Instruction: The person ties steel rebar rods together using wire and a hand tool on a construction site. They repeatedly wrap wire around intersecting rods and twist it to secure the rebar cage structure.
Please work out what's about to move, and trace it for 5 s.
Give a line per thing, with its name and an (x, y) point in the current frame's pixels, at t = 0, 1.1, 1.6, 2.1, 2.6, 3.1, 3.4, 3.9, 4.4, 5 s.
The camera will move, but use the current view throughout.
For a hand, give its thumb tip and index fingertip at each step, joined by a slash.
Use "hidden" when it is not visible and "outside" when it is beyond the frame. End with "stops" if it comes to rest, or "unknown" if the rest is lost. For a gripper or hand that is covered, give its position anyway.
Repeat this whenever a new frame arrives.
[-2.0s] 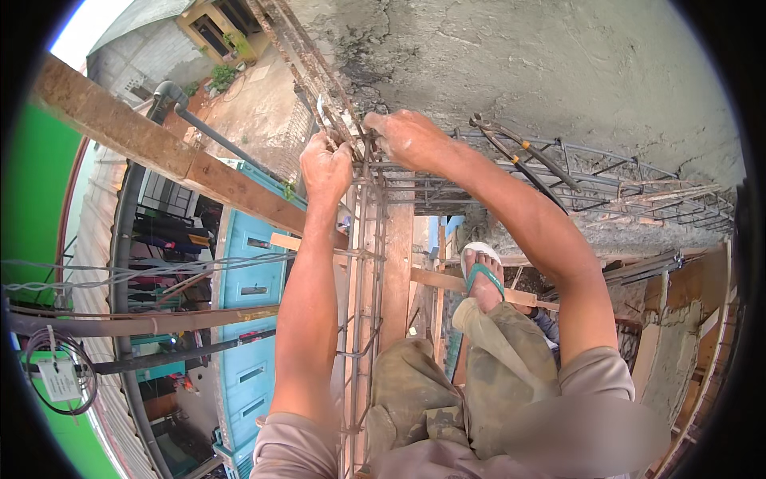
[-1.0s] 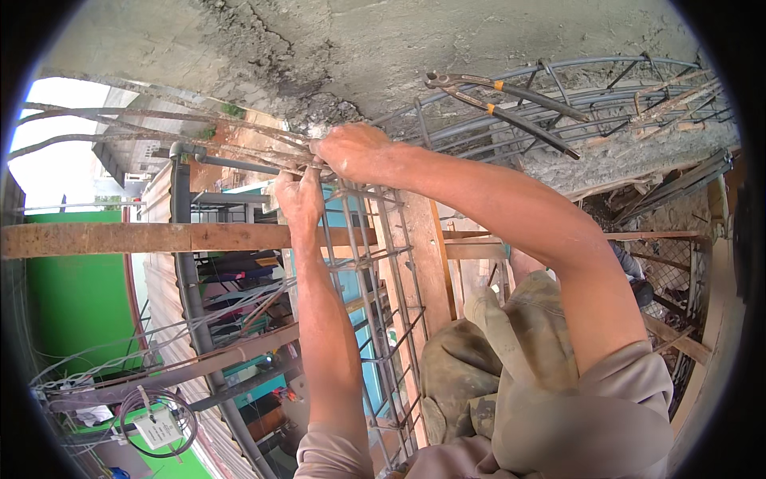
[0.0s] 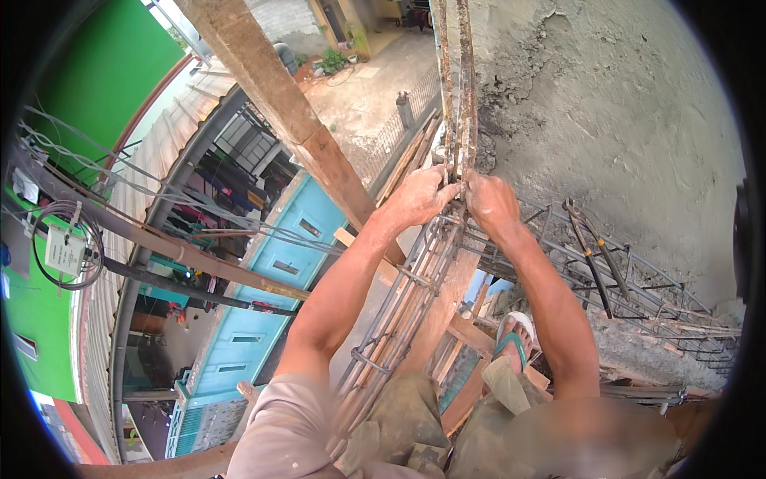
left hand: (452, 189)/(450, 175) (434, 170)/(429, 175) (438, 178)/(440, 177) (455, 183)/(449, 175) (456, 181)/(456, 171) (459, 182)/(455, 169) (459, 181)/(454, 169) (456, 180)/(453, 168) (438, 177)/(441, 168) (443, 179)/(445, 171)

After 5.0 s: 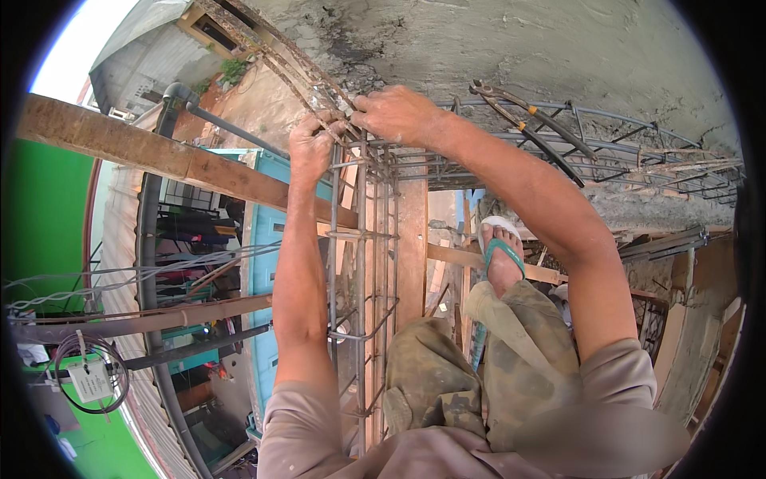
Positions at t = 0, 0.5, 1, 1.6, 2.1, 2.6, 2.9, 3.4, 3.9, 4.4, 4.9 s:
black-handled pincers with orange bands: (533, 123) (533, 123) (538, 114) (442, 91) (414, 88) (406, 92) (394, 86) (406, 96) (414, 103) (421, 83) (421, 104)
thin steel tie wire: (347, 122) (350, 127) (358, 119) (366, 113) (361, 112) hidden hidden hidden hidden hidden hidden
left hand: (341, 128)/(340, 120) (342, 129)/(338, 122) (352, 125)/(343, 115) (354, 120)/(349, 109) (354, 118)/(347, 109) (356, 116)/(350, 102) (357, 113)/(352, 99) (346, 121)/(350, 106) (399, 125)/(412, 125) (391, 66)/(402, 72) (384, 79)/(402, 77)
right hand: (368, 122)/(365, 118) (375, 123)/(379, 97) (571, 140)/(563, 120) (480, 91)/(452, 76) (447, 83)/(426, 65) (442, 76)/(425, 76) (426, 68)/(408, 67) (448, 92)/(439, 88) (443, 100)/(437, 94) (471, 67)/(434, 50) (464, 109)/(431, 65)

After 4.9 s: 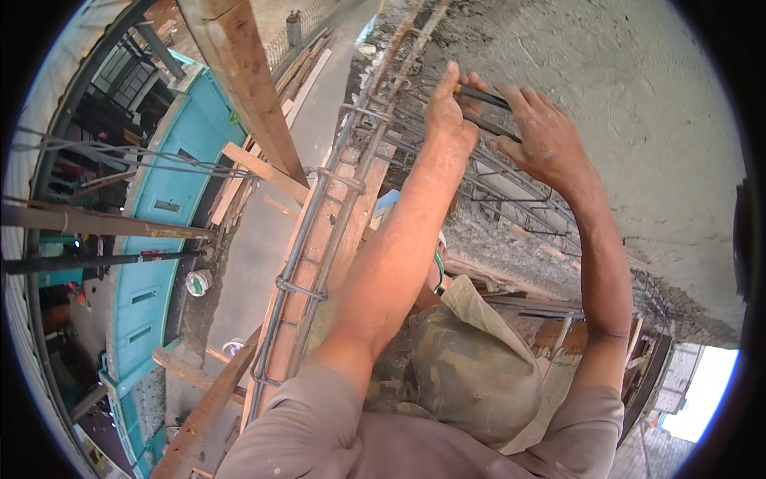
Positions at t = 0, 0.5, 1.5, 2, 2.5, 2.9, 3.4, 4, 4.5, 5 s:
black-handled pincers with orange bands: (469, 105) hidden hidden (464, 109) (456, 107) (459, 109) (463, 112) (455, 112) (450, 106) (453, 112)
left hand: (444, 66)/(455, 74) (393, 40)/(400, 42) (429, 62)/(431, 71) (359, 31)/(359, 19) (345, 41)/(348, 33) (346, 32)/(345, 28) outside (376, 41)/(389, 7) (408, 1)/outside outside
right hand: (502, 130)/(505, 88) (475, 147)/(470, 131) (489, 147)/(483, 138) (491, 138)/(488, 135) (476, 131)/(467, 119) (475, 137)/(468, 122) (482, 136)/(475, 129) (480, 140)/(476, 111) (482, 130)/(477, 116) (464, 127)/(462, 114)

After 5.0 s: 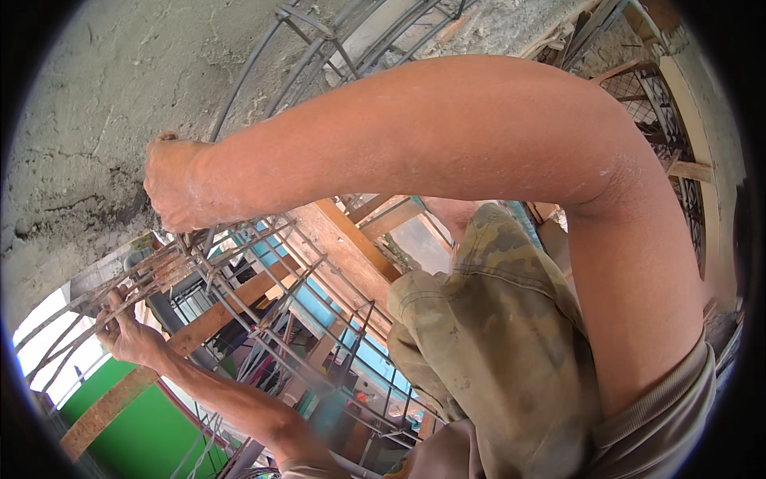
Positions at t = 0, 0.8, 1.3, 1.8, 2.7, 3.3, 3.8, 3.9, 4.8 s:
black-handled pincers with orange bands: (186, 234) (188, 242) (177, 227) (178, 227) (170, 225) (195, 208) (170, 186) (176, 172) (171, 197)
left hand: (111, 297)/(110, 307) (97, 312)/(97, 315) (102, 304)/(101, 310) (105, 282)/(108, 290) (104, 292)/(102, 294) (190, 214)/(222, 191) (161, 187)/(167, 179) (160, 182)/(169, 174) (149, 205)/(160, 189)
right hand: (204, 204)/(194, 195) (206, 212)/(189, 205) (217, 206)/(200, 186) (188, 202)/(182, 191) (181, 210)/(166, 180) (199, 230)/(199, 203) (183, 187)/(149, 190) (186, 174)/(163, 156) (180, 202)/(171, 177)

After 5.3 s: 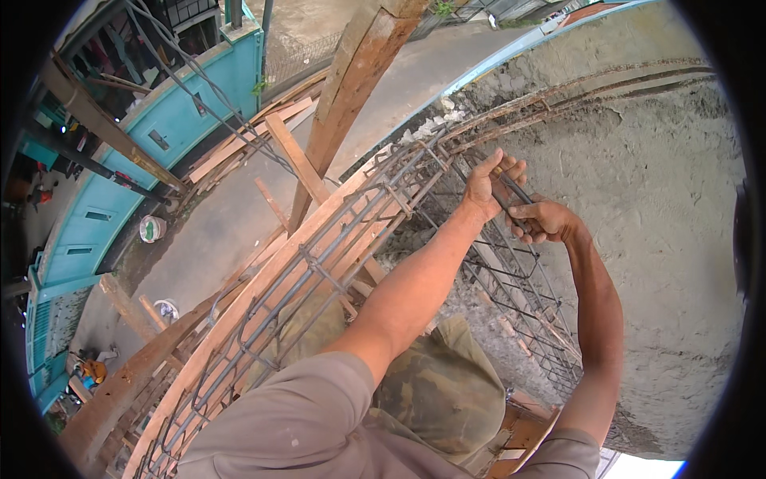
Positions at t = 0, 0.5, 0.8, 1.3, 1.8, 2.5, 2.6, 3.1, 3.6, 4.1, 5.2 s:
black-handled pincers with orange bands: (504, 188) (505, 181) (508, 183) (506, 180) (507, 185) (507, 185) (504, 186) (497, 175) (489, 172) (498, 177) (498, 174)
left hand: (504, 150)/(504, 162) (506, 147)/(504, 163) (500, 145)/(501, 159) (500, 146)/(504, 160) (505, 150)/(503, 162) (504, 154)/(500, 162) (499, 158)/(502, 165) (480, 156)/(498, 149) (481, 160)/(488, 140) (485, 139)/(492, 154) (492, 145)/(494, 151)
right hand: (516, 214)/(520, 215) (516, 211)/(521, 209) (521, 205)/(526, 193) (517, 212)/(522, 212) (516, 205)/(519, 199) (520, 199)/(523, 212) (519, 205)/(516, 218) (524, 178)/(524, 177) (525, 168)/(523, 172) (517, 202)/(524, 175) (506, 196)/(518, 208)

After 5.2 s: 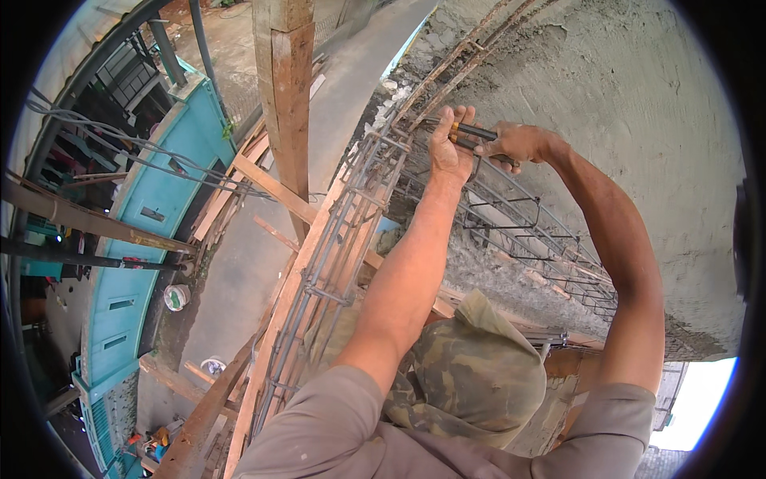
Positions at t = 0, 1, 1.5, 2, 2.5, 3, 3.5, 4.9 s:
black-handled pincers with orange bands: (464, 134) (469, 161) (446, 169) (459, 187) (483, 250) (531, 201) (524, 210) (516, 197)
left hand: (446, 108)/(452, 113) (455, 129)/(460, 135) (454, 160)/(448, 146) (465, 202)/(481, 176) (487, 261)/(497, 249) (537, 202)/(530, 180) (526, 212)/(529, 182) (435, 205)/(437, 196)
right hand: (481, 153)/(497, 160) (479, 176)/(477, 160) (468, 169)/(468, 134) (485, 134)/(481, 134) (546, 208)/(549, 213) (586, 241)/(574, 247) (559, 242)/(549, 243) (572, 279)/(566, 273)

